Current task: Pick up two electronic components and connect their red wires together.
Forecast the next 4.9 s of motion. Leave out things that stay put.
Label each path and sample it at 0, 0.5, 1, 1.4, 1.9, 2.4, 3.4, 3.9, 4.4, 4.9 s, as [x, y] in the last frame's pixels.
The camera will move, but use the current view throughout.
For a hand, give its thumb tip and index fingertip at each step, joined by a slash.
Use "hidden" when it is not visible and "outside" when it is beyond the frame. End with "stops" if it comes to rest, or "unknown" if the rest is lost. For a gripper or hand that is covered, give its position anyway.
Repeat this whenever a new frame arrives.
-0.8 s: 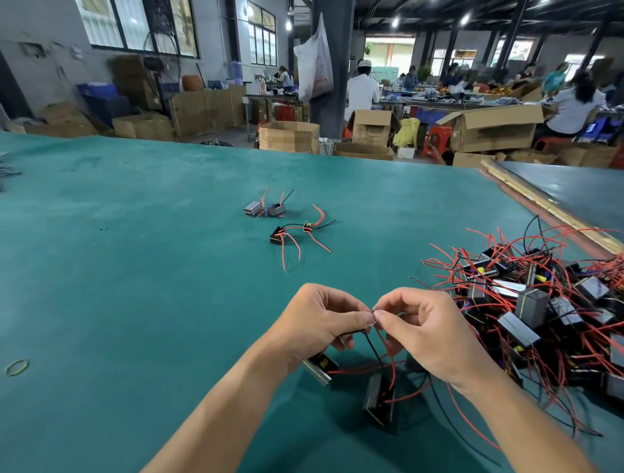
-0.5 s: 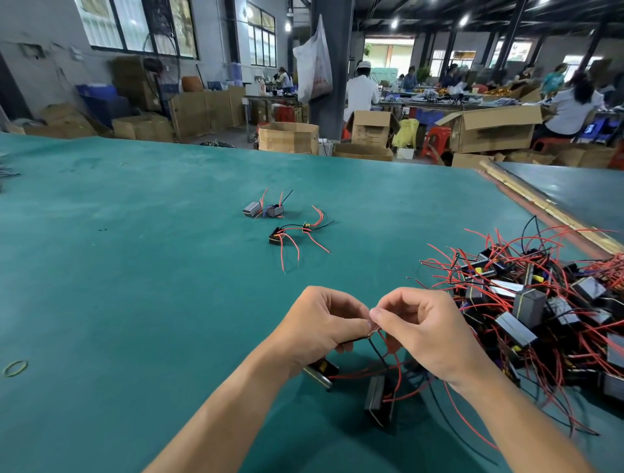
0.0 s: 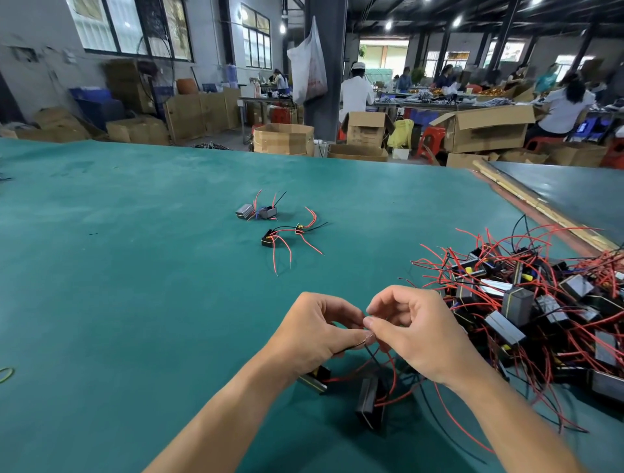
left hand: [375, 336]/[372, 333] [379, 330]/[378, 345] [371, 327]/[366, 344] [367, 340]/[367, 349] [366, 340]/[365, 352] [376, 347]/[360, 363] [363, 344]/[361, 358] [363, 327]/[364, 340] [359, 328]/[360, 337] [365, 333]/[363, 343]
right hand: [365, 321]/[369, 319] [368, 316]/[367, 318] [372, 322]/[362, 318] [368, 334]/[368, 333] [366, 335]/[374, 346] [366, 338]/[380, 355] [375, 344]/[374, 356] [368, 333]/[374, 340] [358, 329]/[362, 327] [358, 328]/[366, 332]

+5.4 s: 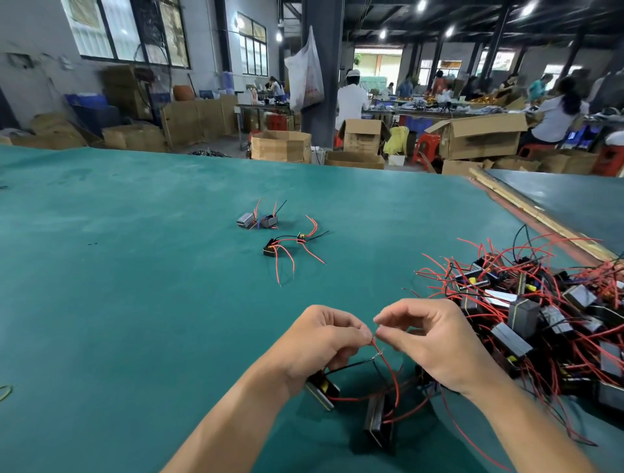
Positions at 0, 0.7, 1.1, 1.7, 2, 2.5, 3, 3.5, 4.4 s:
black and silver electronic module with red and black wires: [322, 389] [323, 390] [323, 387] [324, 384] [324, 386] [326, 394] [320, 382] [318, 377] [391, 314]
black and silver electronic module with red and black wires: [378, 419] [381, 419] [384, 421] [382, 421] [381, 419] [384, 421] [377, 413] [371, 381] hidden
left hand: [370, 338]/[369, 347] [372, 339]/[372, 353] [381, 348]/[380, 357] [367, 335]/[367, 343] [367, 338]/[366, 346] [367, 345]/[366, 350] [356, 325]/[353, 337] [342, 309]/[336, 315] [349, 319]/[342, 324]
right hand: [372, 333]/[372, 326] [371, 338]/[378, 348] [384, 348]/[386, 351] [374, 332]/[372, 337] [372, 338]/[365, 338] [372, 337]/[373, 349] [379, 317]/[373, 323] [332, 393]/[343, 376] [397, 329]/[400, 324]

